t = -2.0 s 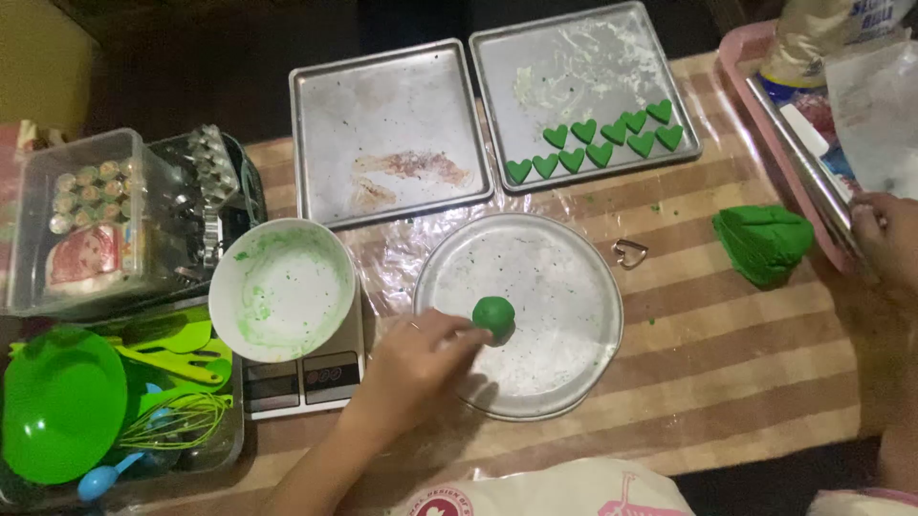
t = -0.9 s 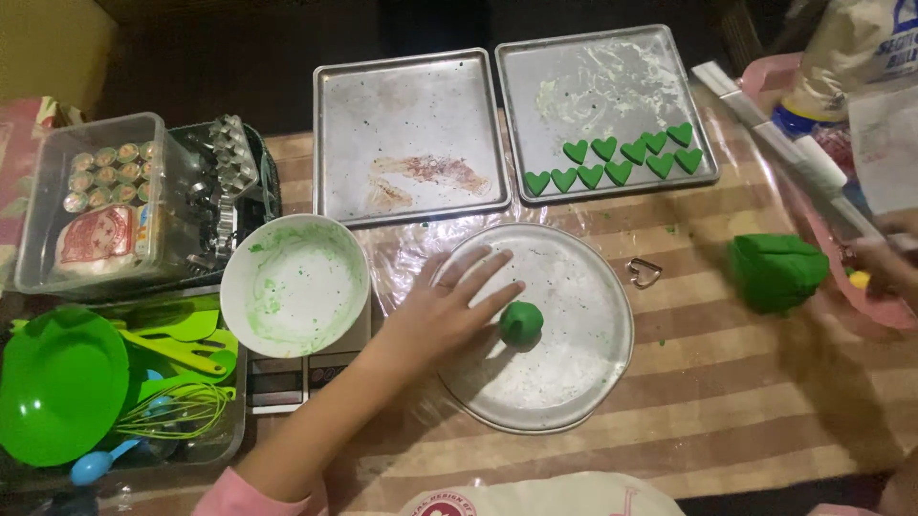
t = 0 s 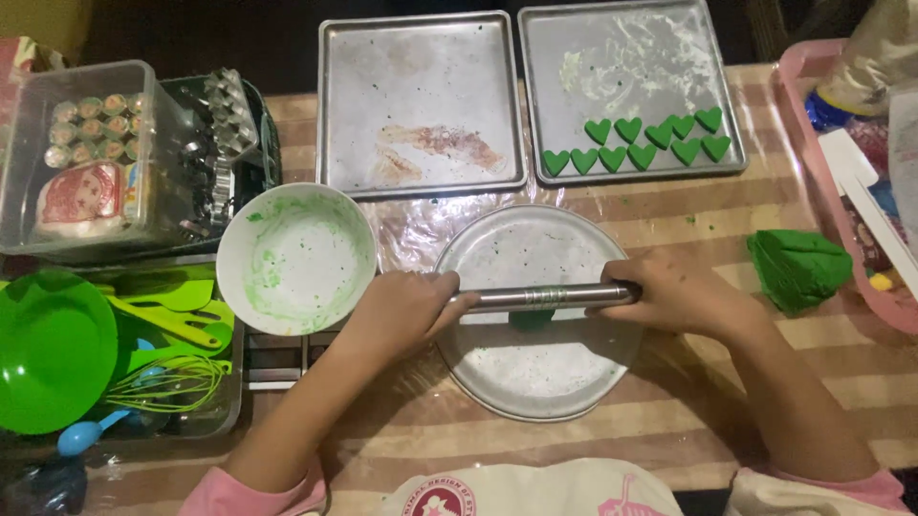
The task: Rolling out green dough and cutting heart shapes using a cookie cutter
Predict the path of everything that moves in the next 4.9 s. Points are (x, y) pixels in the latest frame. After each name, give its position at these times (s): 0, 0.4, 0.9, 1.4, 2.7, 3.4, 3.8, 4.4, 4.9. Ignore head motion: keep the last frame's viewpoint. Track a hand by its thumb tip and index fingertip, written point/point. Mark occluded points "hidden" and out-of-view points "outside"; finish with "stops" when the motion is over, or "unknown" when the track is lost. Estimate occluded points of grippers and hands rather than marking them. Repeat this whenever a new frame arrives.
steel rolling pin: (519, 298) (514, 299) (517, 305) (519, 308) (522, 313) (522, 326) (524, 333) (529, 351) (531, 361)
left hand: (470, 304)/(442, 299) (469, 295)/(445, 302) (461, 296)/(443, 306) (463, 300)/(448, 304) (469, 295)/(472, 262) (470, 314)/(473, 281) (471, 322)/(474, 293) (472, 352)/(479, 312) (484, 365)/(468, 308)
right hand: (605, 314)/(605, 293) (594, 313)/(605, 297) (578, 322)/(607, 307) (581, 326)/(611, 310) (589, 312)/(593, 255) (585, 358)/(592, 272) (584, 368)/(594, 279) (584, 391)/(602, 305) (583, 385)/(614, 307)

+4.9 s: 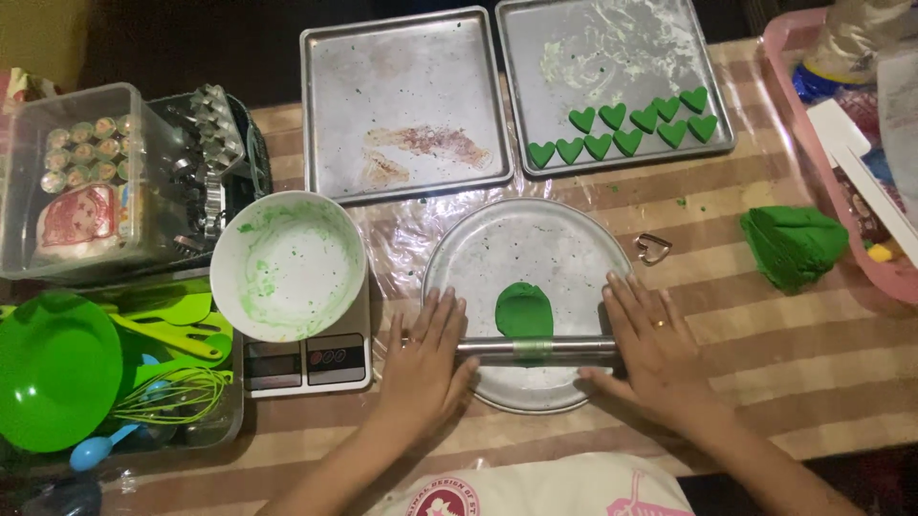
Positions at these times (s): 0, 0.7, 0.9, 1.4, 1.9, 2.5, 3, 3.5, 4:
steel rolling pin: (525, 350) (525, 294) (526, 287) (526, 266) (527, 287) (531, 314) (532, 344) (533, 336) (531, 296)
left hand: (479, 356)/(460, 301) (464, 258)/(450, 234) (457, 243)/(447, 233) (438, 203)/(438, 194) (458, 249)/(448, 214) (465, 304)/(457, 258) (470, 350)/(472, 313) (470, 320)/(463, 282) (468, 250)/(460, 203)
right hand: (579, 371)/(606, 291) (571, 256)/(590, 238) (569, 242)/(589, 235) (592, 192)/(609, 214) (563, 257)/(571, 218) (568, 327)/(579, 253) (576, 384)/(590, 299) (561, 364)/(596, 288) (567, 281)/(585, 226)

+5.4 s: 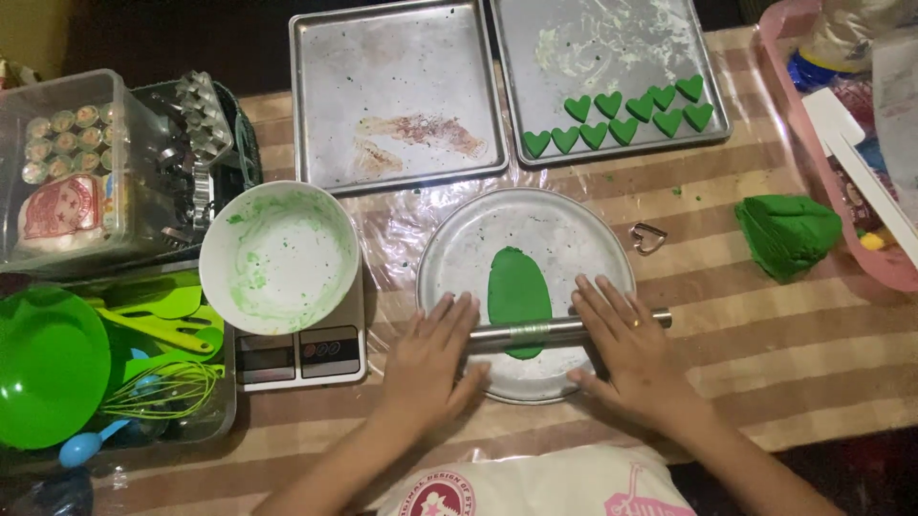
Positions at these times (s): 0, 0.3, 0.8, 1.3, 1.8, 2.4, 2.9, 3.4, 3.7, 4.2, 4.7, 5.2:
steel rolling pin: (532, 333) (536, 357) (535, 342) (531, 300) (530, 276) (533, 259) (531, 308) (547, 342) (647, 309) (617, 259) (564, 196) (573, 305)
left hand: (488, 359)/(475, 303) (478, 399)/(484, 353) (465, 327)/(462, 290) (460, 251)/(460, 202) (451, 181)/(452, 134) (456, 133)/(454, 88) (473, 227)/(448, 179) (467, 241)/(444, 199) (465, 220)/(446, 199) (473, 324)/(421, 264) (509, 472)/(483, 400) (502, 326)/(486, 267)
right hand: (567, 372)/(571, 295) (580, 406)/(585, 341) (567, 361)/(572, 308) (551, 302)/(572, 241) (556, 250)/(586, 192) (602, 193)/(602, 161) (535, 340)/(537, 281) (567, 367)/(557, 339) (655, 367)/(666, 370) (625, 307)/(634, 314) (596, 249)/(591, 222) (594, 323)/(585, 292)

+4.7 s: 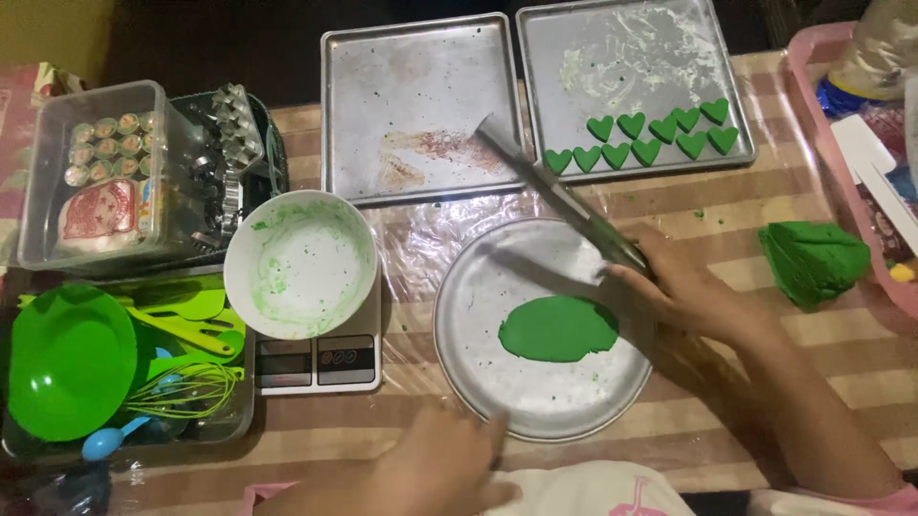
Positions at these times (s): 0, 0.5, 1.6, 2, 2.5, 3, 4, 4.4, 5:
steel rolling pin: (585, 218) (591, 326) (588, 322) (584, 300) (581, 329) (579, 377) (652, 317) (646, 317) (639, 322)
left hand: (521, 493)/(496, 418) (519, 344)/(504, 284) (496, 292)/(496, 239) (482, 244)/(477, 196) (512, 302)/(502, 255) (527, 405)/(527, 353) (613, 303)/(618, 283) (605, 284)/(613, 248) (596, 284)/(602, 242)
right hand: (616, 271)/(612, 244) (612, 346)/(604, 314) (625, 273)/(628, 238) (630, 238)/(638, 206) (604, 299)/(624, 253) (626, 396)/(634, 336) (674, 330)/(678, 302) (674, 277)/(680, 230) (661, 292)/(668, 241)

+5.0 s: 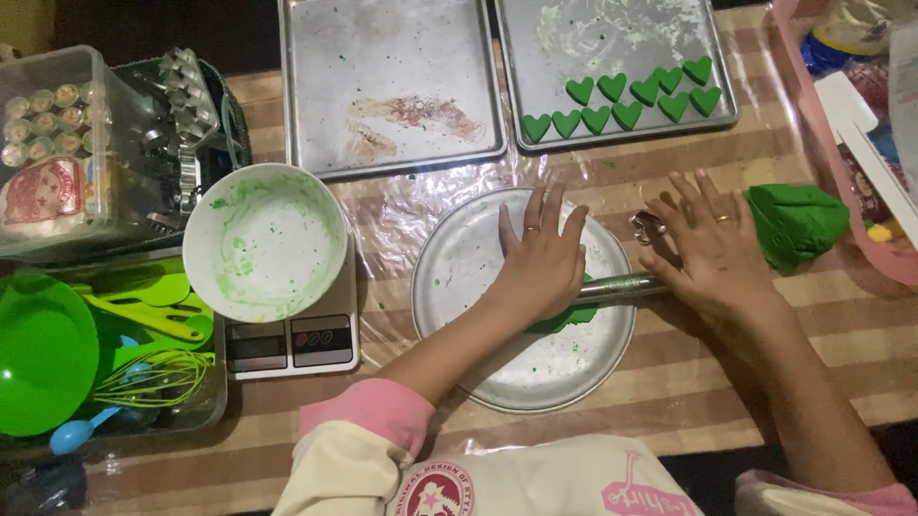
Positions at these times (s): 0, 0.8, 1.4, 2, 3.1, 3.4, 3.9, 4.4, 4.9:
steel rolling pin: (620, 288) (630, 294) (631, 295) (621, 263) (629, 305) (634, 315) (624, 342) (561, 297) (556, 280)
left hand: (577, 252)/(582, 208) (582, 275)/(587, 234) (580, 267)/(584, 224) (544, 198)/(566, 168) (563, 277)/(571, 233) (572, 299)/(579, 252) (470, 275)/(476, 230) (499, 282)/(492, 247) (517, 246)/(517, 211)
right hand: (642, 257)/(649, 205) (644, 279)/(649, 220) (643, 272)/(654, 209) (634, 208)/(647, 166) (656, 296)/(669, 235) (656, 316)/(675, 255) (684, 343)/(680, 315) (596, 317)/(597, 281) (554, 253)/(555, 213)

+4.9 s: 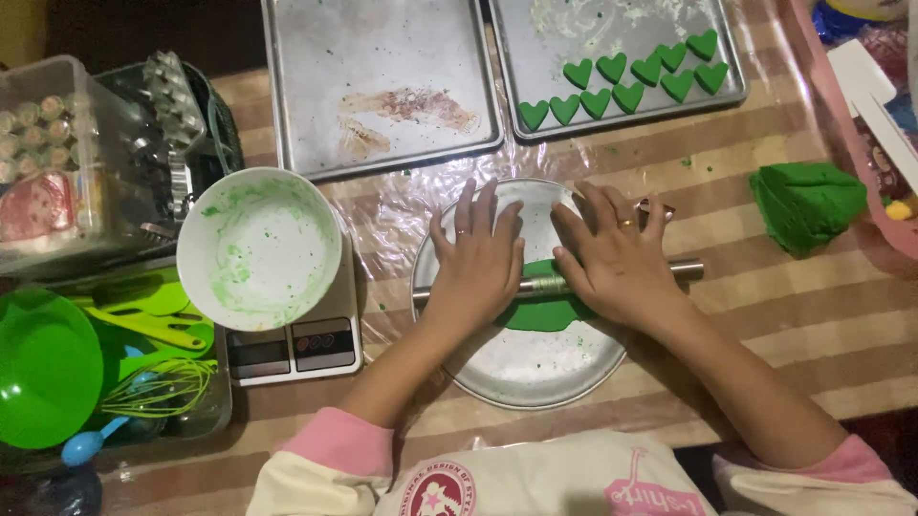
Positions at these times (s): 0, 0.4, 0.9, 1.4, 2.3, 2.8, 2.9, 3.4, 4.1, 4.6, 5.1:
steel rolling pin: (556, 284) (555, 270) (545, 259) (550, 251) outside (904, 108) (893, 113) stops
heart-shaped cookie cutter: (654, 214) (654, 214) (654, 214) (654, 214) (654, 214) (654, 214) (654, 214) (656, 213) (568, 252) stops
left hand: (518, 243)/(517, 207) (497, 205)/(501, 171) (599, 331)/(612, 301) (590, 350)/(582, 278) (570, 323)/(574, 270) (587, 346)/(591, 283) (588, 351)/(590, 283) (587, 377)/(608, 291) (530, 269)/(536, 247) (535, 275)/(540, 250) (536, 276)/(543, 256)
right hand: (557, 249)/(557, 207) (561, 216)/(559, 172) (545, 240)/(557, 221) (555, 255)/(565, 224) outside (890, 129)/(916, 122) (842, 131)/(866, 123) (652, 231)/(645, 208) (555, 269)/(555, 234) (554, 268)/(551, 232) (555, 269)/(560, 227)

